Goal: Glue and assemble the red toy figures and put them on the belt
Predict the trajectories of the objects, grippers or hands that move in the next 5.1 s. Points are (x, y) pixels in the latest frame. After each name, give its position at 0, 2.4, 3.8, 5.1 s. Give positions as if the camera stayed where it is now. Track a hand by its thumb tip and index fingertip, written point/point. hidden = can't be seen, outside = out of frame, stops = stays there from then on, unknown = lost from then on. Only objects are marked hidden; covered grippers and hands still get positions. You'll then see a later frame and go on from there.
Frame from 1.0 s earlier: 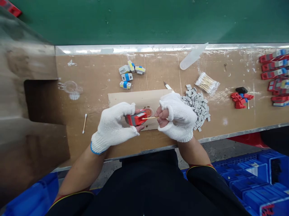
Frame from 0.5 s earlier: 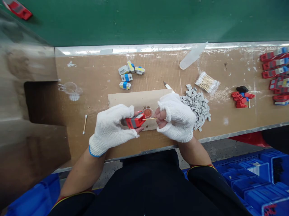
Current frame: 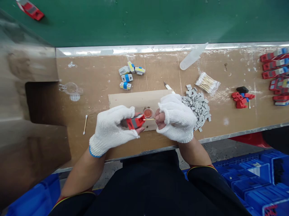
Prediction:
red toy figure body: (135, 122) (132, 114) (141, 114) (142, 115)
cotton swab: (150, 119) (161, 115) (151, 114) (150, 116)
left hand: (143, 125)/(136, 120) (141, 121)/(134, 112) (148, 124)/(144, 110) (149, 128)/(145, 112)
right hand: (145, 124)/(154, 125) (159, 118)/(161, 119) (159, 112)/(158, 115) (153, 119)/(152, 118)

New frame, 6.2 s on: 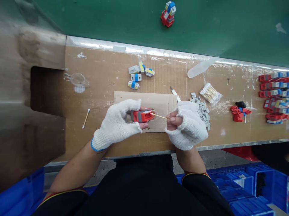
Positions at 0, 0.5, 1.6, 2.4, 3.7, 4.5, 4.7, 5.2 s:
red toy figure body: (142, 116) (140, 115) (144, 117) (145, 120) (145, 120) (140, 114) (135, 112) (130, 107)
cotton swab: (160, 116) (159, 117) (158, 121) (162, 120) (163, 120) (167, 124) (160, 120) (153, 121)
left hand: (148, 124)/(143, 111) (147, 123)/(140, 114) (147, 125)/(144, 117) (149, 129)/(148, 119) (148, 130)/(148, 119) (143, 124)/(137, 110) (139, 125)/(133, 108) (133, 117)/(129, 101)
right hand: (166, 120)/(163, 121) (161, 120)/(160, 120) (161, 119)/(160, 124) (168, 122)/(169, 120) (170, 120)/(170, 121) (173, 122)/(175, 129) (167, 120)/(169, 127) (165, 125)/(160, 125)

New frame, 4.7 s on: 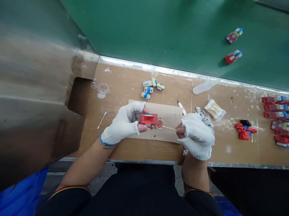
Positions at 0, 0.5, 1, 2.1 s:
red toy figure body: (148, 119) (144, 114) (125, 93) (160, 134)
cotton swab: (169, 128) (162, 128) (161, 129) hidden
gray, blue and yellow toy part: (160, 86) (160, 86) (160, 86) (213, 189)
left hand: (151, 130)/(146, 115) (146, 123)/(142, 109) (127, 96)/(122, 88) (161, 147)/(162, 129)
right hand: (174, 129)/(175, 136) (171, 134)/(166, 134) (168, 92)/(168, 91) (199, 194)/(206, 169)

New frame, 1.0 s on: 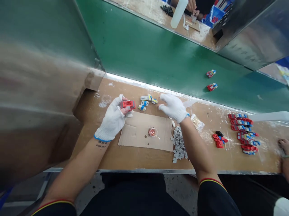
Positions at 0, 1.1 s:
red toy figure body: (128, 104) (155, 139)
gray, blue and yellow toy part: (154, 101) (193, 174)
left hand: (131, 107)/(125, 101) (156, 150)/(156, 135)
right hand: (161, 106)/(161, 106) (185, 184)/(189, 163)

